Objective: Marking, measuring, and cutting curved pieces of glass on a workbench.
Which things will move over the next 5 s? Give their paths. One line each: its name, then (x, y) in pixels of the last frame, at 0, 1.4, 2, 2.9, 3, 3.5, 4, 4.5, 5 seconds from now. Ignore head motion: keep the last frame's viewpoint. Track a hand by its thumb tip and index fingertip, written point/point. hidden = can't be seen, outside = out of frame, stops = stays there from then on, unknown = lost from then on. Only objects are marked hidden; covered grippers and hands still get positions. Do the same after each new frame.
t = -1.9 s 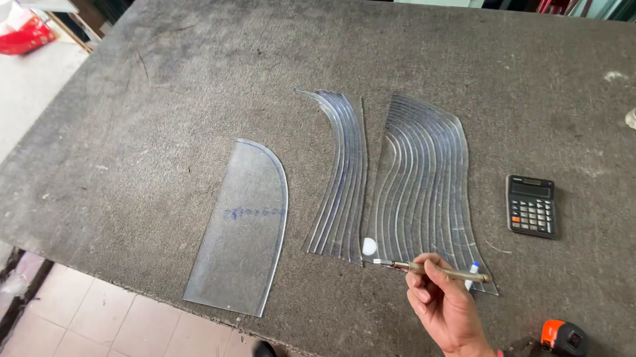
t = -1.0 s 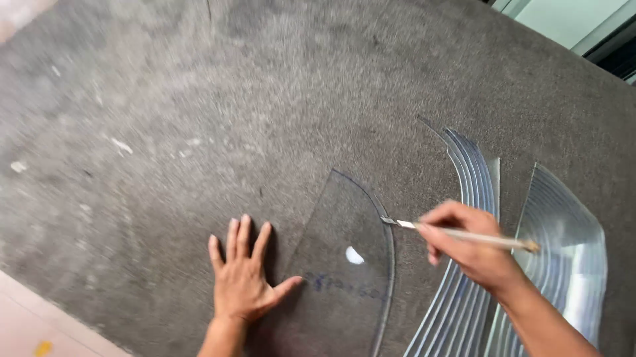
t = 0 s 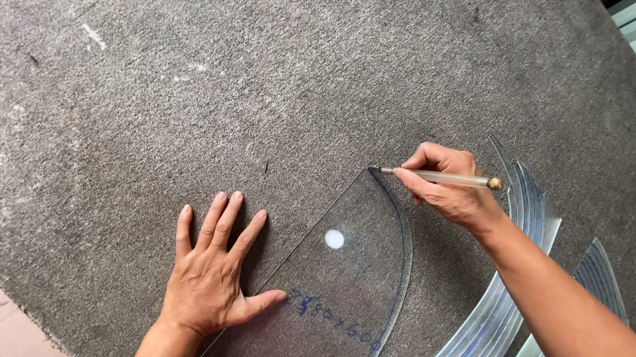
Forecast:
glass cutter with brass end: (439, 178) (427, 189) (423, 193) (439, 213) (438, 215) (445, 225) (451, 236) (455, 250) (455, 260)
left hand: (288, 294)/(262, 213) (288, 296)/(263, 216) (289, 296)/(262, 216) (293, 296)/(264, 215) (293, 295)/(264, 214) (295, 290)/(267, 211) (294, 278)/(270, 206) (298, 273)/(275, 203) (303, 272)/(283, 207)
right hand: (398, 177)/(405, 179) (391, 181)/(404, 187) (390, 184)/(406, 192) (406, 200)/(418, 209) (407, 202)/(420, 211) (414, 209)/(427, 220) (422, 218)/(434, 230) (429, 227)/(439, 240) (433, 238)/(445, 253)

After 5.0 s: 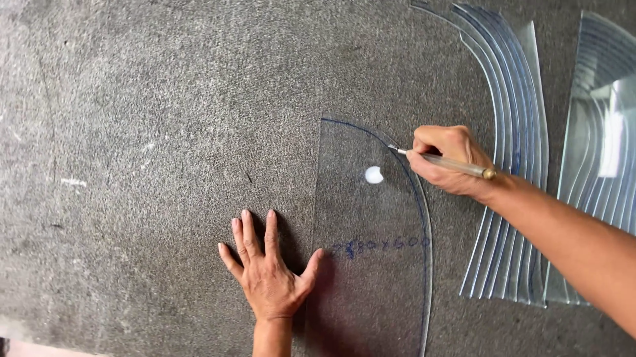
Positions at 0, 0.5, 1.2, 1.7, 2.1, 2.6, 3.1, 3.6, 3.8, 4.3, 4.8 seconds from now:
glass cutter with brass end: (442, 162) (451, 178) (464, 202) (464, 209) (470, 225) (470, 241) (469, 259) (468, 278) (468, 292) (464, 320) (462, 349)
left hand: (323, 252)/(271, 214) (325, 250)/(276, 212) (323, 252)/(275, 214) (309, 264)/(266, 221) (192, 245)/(142, 228) (202, 246)/(149, 228) (200, 249)/(148, 230) stops
right hand: (413, 154)/(429, 162) (421, 163)/(441, 175) (433, 184)/(447, 199) (436, 190)/(449, 207) (441, 201)/(453, 219) (441, 217)/(453, 235) (440, 235)/(451, 253) (438, 251)/(449, 272) (439, 262)/(448, 283) (436, 288)/(444, 309) (434, 316)/(442, 338)

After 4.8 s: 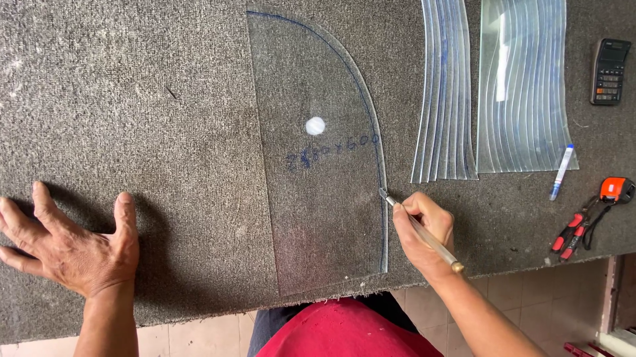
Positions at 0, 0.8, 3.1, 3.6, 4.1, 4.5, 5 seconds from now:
glass cutter with brass end: (421, 230) (420, 268) hidden hidden (428, 168) stops
curved glass pane with blue writing: (323, 156) (323, 156) (323, 156) (277, 148) (240, 142) (248, 138) (246, 142)
red-handled pliers: (572, 231) (572, 231) hidden hidden hidden (402, 302) (329, 288)
right hand: (394, 209)/(404, 225) (396, 244)/(406, 261) (347, 83)/(353, 63) unknown

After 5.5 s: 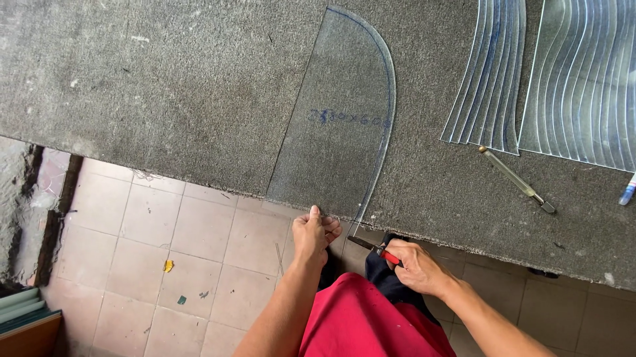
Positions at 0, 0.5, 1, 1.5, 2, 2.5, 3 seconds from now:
curved glass pane with blue writing: (338, 125) (338, 124) (338, 125) (335, 128) (275, 162) (242, 173) (241, 181)
red-handled pliers: (382, 253) (380, 251) (379, 250) (378, 250) (425, 237) (391, 202) (381, 169)
left hand: (313, 207)/(323, 216) (311, 205)/(321, 216) (311, 205)/(323, 217) (308, 207)/(317, 217) (207, 217)/(220, 224) (137, 165)/(155, 191) (139, 163)/(150, 195)
right hand: (403, 265)/(395, 267) (401, 262)/(397, 262) (401, 263)/(399, 263) (403, 263)/(399, 263) (448, 258)/(430, 259) (411, 224)/(395, 226) (409, 187)/(392, 193)

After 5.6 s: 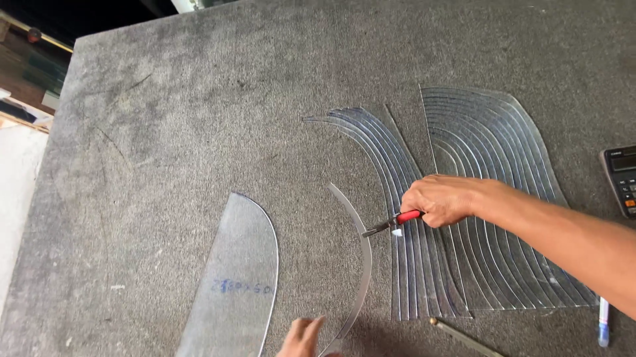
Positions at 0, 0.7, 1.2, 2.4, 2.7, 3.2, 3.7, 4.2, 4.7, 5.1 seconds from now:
red-handled pliers: (397, 220) (569, 247) outside outside outside outside outside stops
narrow curved glass strip: (366, 254) (358, 204) (382, 197) (387, 202) (395, 203) (385, 200) stops
left hand: (341, 350)/(324, 317) (364, 223)/(367, 230) (383, 201)/(377, 210) (387, 221)/(383, 219) (393, 226)/(388, 229) (395, 234)/(382, 232) (402, 346)/(403, 287) (420, 334)/(421, 277) (423, 338)/(425, 280) (428, 325)/(430, 279)
right hand: (435, 210)/(433, 220) (569, 264)/(552, 258) outside outside outside outside (459, 330)/(470, 301) (462, 325)/(473, 297) stops

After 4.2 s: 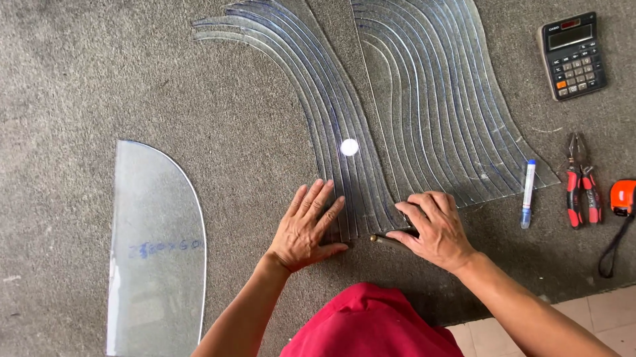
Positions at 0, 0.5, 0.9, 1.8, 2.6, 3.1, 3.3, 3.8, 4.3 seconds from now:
curved glass pane with blue writing: (158, 252) (158, 252) (158, 252) (158, 252) (163, 221) (183, 224) (192, 225) (185, 231) (168, 259)
white marker with blue cap: (529, 193) (529, 193) (529, 193) (529, 193) (529, 193) (529, 193) (511, 159) (442, 183) outside
left hand: (348, 251)/(345, 197) (351, 254)/(349, 199) (355, 241)/(354, 197) (344, 253)/(344, 194) (136, 253)/(100, 267) unknown
right hand: (388, 233)/(397, 205) (385, 230)/(396, 205) (384, 231)/(394, 206) (391, 237)/(398, 210) (396, 245)/(394, 236) (413, 211)/(419, 206) (501, 175)/(518, 172) (436, 170)/(437, 166) (189, 297)/(191, 300)

